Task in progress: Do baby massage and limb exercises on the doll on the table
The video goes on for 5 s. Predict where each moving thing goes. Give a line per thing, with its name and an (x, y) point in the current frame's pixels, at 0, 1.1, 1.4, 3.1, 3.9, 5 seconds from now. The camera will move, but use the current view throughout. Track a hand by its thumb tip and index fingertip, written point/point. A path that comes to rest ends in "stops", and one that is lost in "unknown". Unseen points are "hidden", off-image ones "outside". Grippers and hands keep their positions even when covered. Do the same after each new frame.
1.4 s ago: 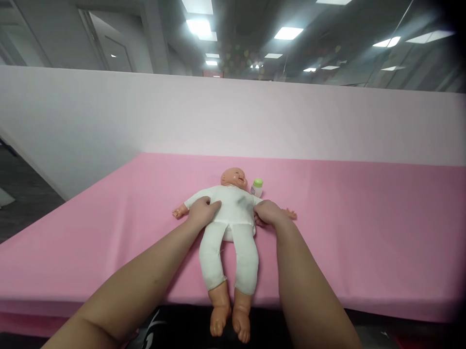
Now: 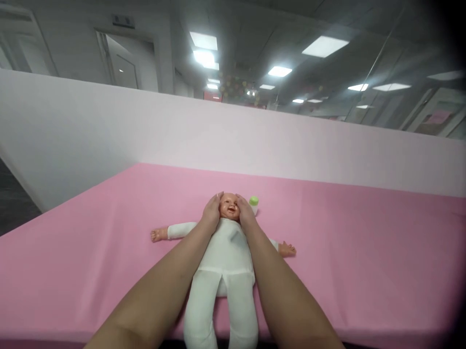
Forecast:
left hand: (219, 191)/(224, 189) (223, 198)/(223, 192) (229, 199)/(223, 190) (227, 198)/(221, 193) (225, 199)/(222, 192) (223, 200)/(222, 193)

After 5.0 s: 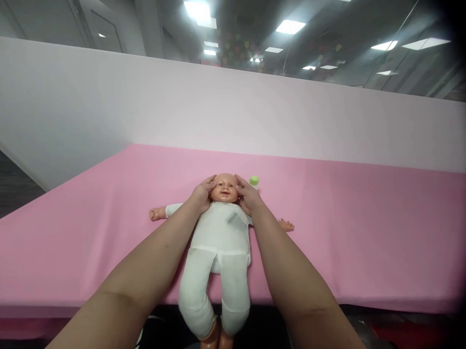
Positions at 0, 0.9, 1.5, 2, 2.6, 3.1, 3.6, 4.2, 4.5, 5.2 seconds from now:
right hand: (234, 185)/(235, 175) (233, 181)/(234, 174) (234, 186)/(234, 174) (228, 184)/(234, 174) (235, 182)/(235, 175) (235, 189)/(235, 174) (229, 185)/(235, 175) (234, 185)/(236, 173) (229, 194)/(236, 175) (228, 189)/(231, 179)

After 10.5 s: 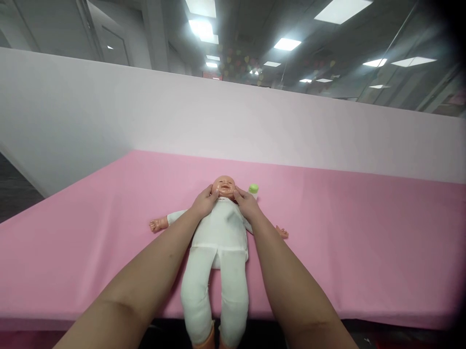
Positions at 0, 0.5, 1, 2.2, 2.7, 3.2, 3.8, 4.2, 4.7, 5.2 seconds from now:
left hand: (220, 188)/(220, 186) (225, 192)/(222, 188) (225, 198)/(221, 190) (221, 189)/(220, 186) (225, 196)/(220, 187) (218, 188)/(218, 186) (226, 197)/(221, 189) (225, 197)/(220, 188) (216, 186)/(219, 190) (208, 190)/(206, 186)
right hand: (233, 189)/(231, 185) (227, 195)/(233, 189) (225, 200)/(233, 192) (232, 191)/(231, 194) (226, 196)/(232, 194) (231, 193)/(229, 192) (226, 197)/(233, 193) (226, 198)/(233, 193) (235, 191)/(232, 193) (236, 190)/(234, 199)

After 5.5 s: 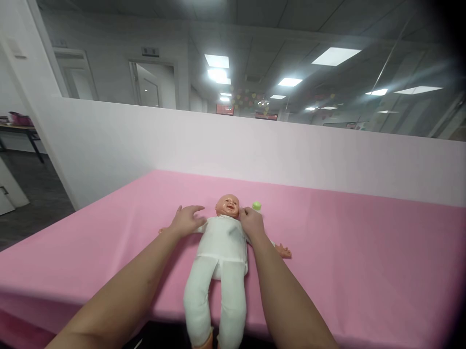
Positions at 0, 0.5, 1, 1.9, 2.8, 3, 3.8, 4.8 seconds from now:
left hand: (206, 218)/(206, 208) (247, 191)/(251, 200) (248, 188)/(256, 198) (201, 194)/(221, 200) (201, 195)/(222, 198) (193, 193)/(212, 195) stops
right hand: (243, 206)/(241, 212) (255, 214)/(253, 199) (253, 209)/(253, 199) (211, 223)/(213, 208) (203, 231)/(210, 209) (196, 242)/(201, 215) (201, 236)/(209, 212) (200, 238)/(205, 213)

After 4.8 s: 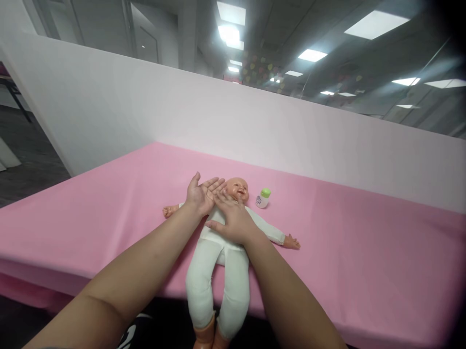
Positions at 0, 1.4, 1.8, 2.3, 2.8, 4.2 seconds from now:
left hand: (200, 173)/(217, 176) (213, 176)/(235, 182) (200, 172)/(219, 176) (216, 178)/(232, 184) (216, 185)/(220, 187) (243, 231)/(251, 226)
right hand: (206, 222)/(212, 195) (209, 212)/(215, 189) (208, 216)/(213, 194) (209, 214)/(213, 191) (222, 216)/(215, 206) (249, 204)/(243, 206)

